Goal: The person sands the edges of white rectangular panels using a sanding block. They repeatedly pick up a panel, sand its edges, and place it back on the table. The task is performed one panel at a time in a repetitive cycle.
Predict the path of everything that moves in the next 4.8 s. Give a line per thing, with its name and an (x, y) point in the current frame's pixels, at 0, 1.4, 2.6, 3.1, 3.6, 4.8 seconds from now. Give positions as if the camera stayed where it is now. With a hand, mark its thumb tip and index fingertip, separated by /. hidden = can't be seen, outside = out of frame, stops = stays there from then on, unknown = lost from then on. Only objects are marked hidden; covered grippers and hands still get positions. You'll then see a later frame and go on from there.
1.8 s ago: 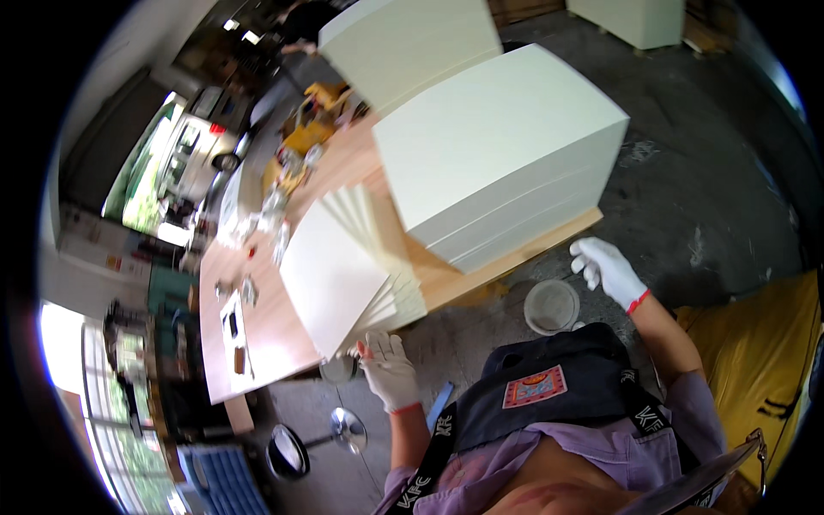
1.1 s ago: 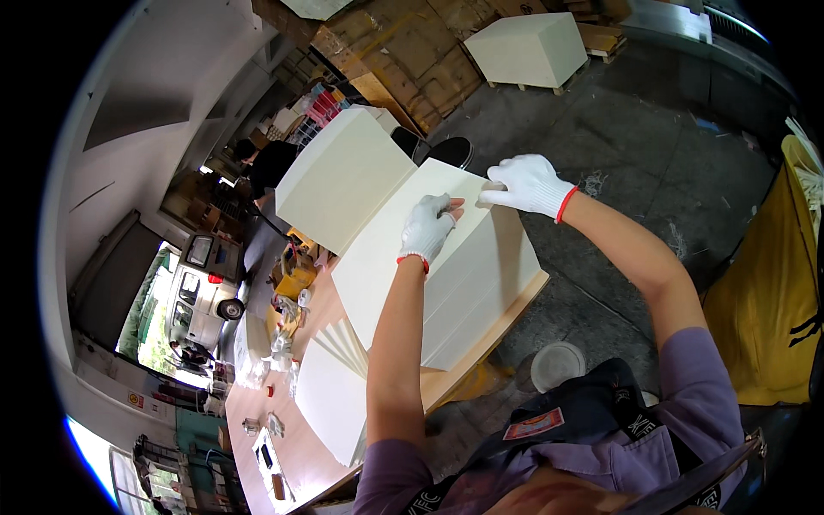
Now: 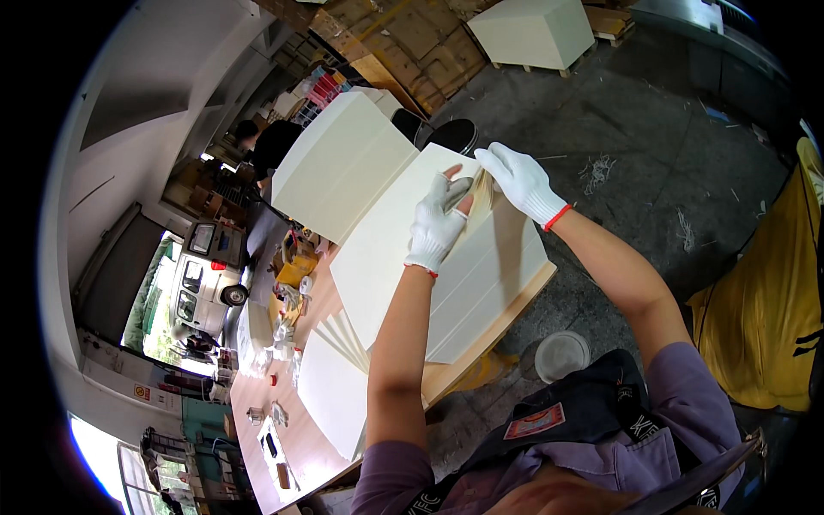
left hand: (470, 196)/(462, 173) (475, 202)/(470, 183) (476, 211)/(479, 183) (474, 200)/(474, 178) (481, 203)/(475, 181) (482, 204)/(479, 185)
right hand: (480, 153)/(494, 168) (482, 154)/(494, 168) (498, 184)/(519, 182) (482, 166)/(493, 170) (488, 159)/(494, 167) (487, 159)/(498, 171)

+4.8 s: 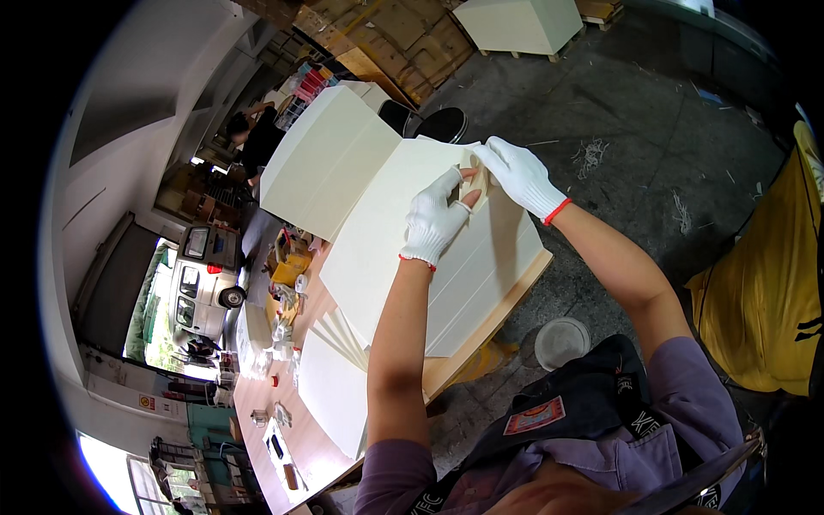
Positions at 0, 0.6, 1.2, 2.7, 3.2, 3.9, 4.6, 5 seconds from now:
right hand: (477, 147)/(489, 159) (480, 147)/(494, 161) (487, 145)/(498, 155) (479, 149)/(485, 158) (480, 149)/(488, 159) (478, 150)/(489, 160) (494, 148)/(510, 161) (487, 177)/(500, 162)

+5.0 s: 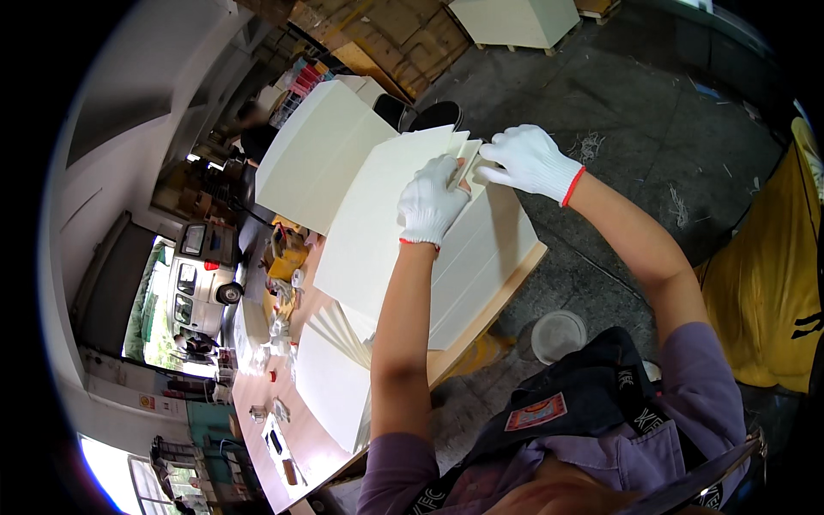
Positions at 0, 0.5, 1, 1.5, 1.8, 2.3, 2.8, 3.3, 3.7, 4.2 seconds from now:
bunch of white panels: (377, 216) (378, 214) (378, 213) (378, 214) (379, 212) (378, 212) (380, 211) (383, 224) (395, 235) (383, 318)
left hand: (463, 183)/(460, 161) (468, 187)/(463, 166) (463, 181)/(460, 162) (466, 186)/(465, 168) (468, 186)/(467, 169) (461, 183)/(466, 167) (472, 195)/(473, 168) (449, 236)/(441, 217) (402, 332)/(423, 313) (387, 390)/(386, 377)
right hand: (481, 169)/(494, 155) (473, 144)/(475, 152) (474, 146)/(476, 152) (475, 145)/(477, 151) (476, 146)/(481, 151) (475, 147)/(483, 153) (477, 146)/(487, 152) (435, 182)/(432, 185) (450, 212)/(443, 207) (466, 260)/(457, 247)

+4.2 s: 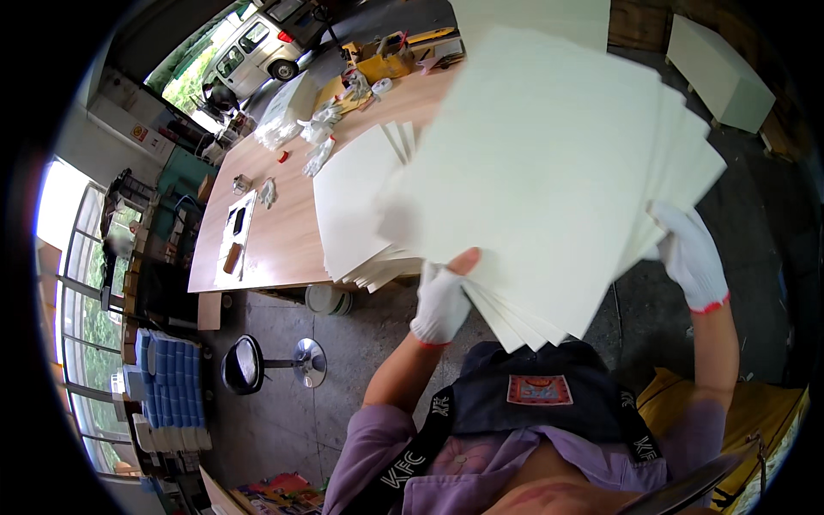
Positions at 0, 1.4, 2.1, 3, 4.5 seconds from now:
bunch of white panels: (541, 180) (377, 195) stops
bunch of white panels: hidden (580, 124) (580, 124) (591, 112) (592, 111)
left hand: (471, 250)/(468, 234) (375, 297)/(376, 283) (644, 145)/(648, 139) (657, 161)/(662, 139) (661, 150)/(667, 139)
right hand: (656, 210)/(641, 190) (525, 259)/(518, 271) (680, 157)/(690, 169) (694, 140)/(681, 138) (689, 138)/(682, 146)

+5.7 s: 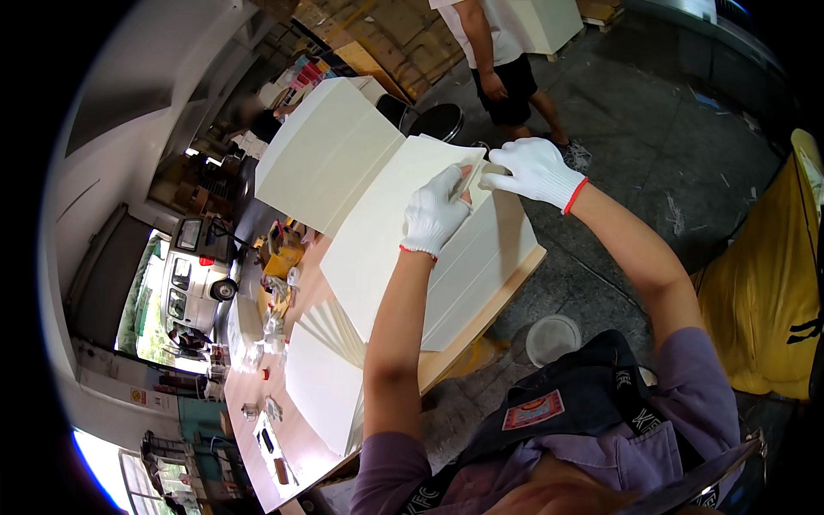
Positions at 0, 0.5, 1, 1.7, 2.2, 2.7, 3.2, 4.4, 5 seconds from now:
right hand: (487, 178)/(505, 163) (479, 149)/(483, 162) (478, 152)/(487, 160) (481, 152)/(490, 160) (481, 152)/(492, 163) (485, 151)/(497, 163) (487, 175)/(499, 165) (486, 156)/(485, 157) (486, 157)/(488, 159)

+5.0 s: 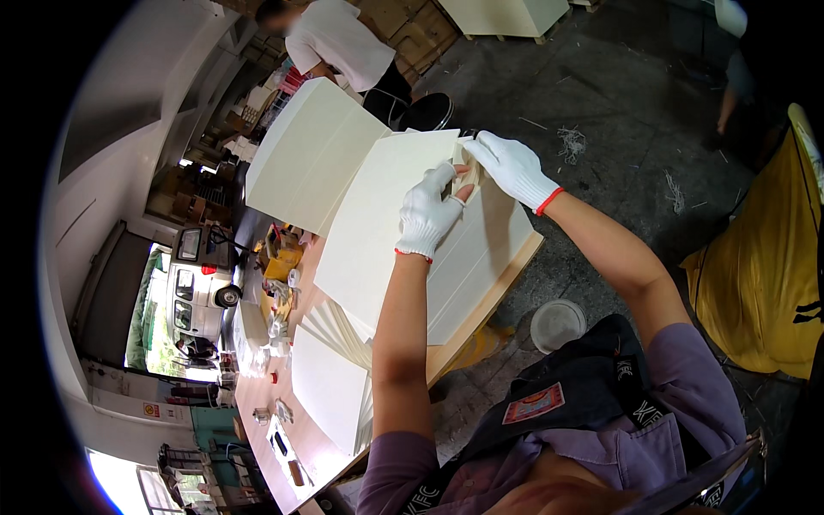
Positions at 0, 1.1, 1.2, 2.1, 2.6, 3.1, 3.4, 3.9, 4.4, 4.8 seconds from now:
right hand: (472, 145)/(476, 148) (491, 139)/(507, 152) (489, 144)/(507, 155) (469, 159)/(476, 155) (469, 144)/(472, 150) (471, 145)/(476, 151) (472, 145)/(476, 150) (472, 145)/(476, 150) (471, 144)/(482, 156) (476, 146)/(492, 157)

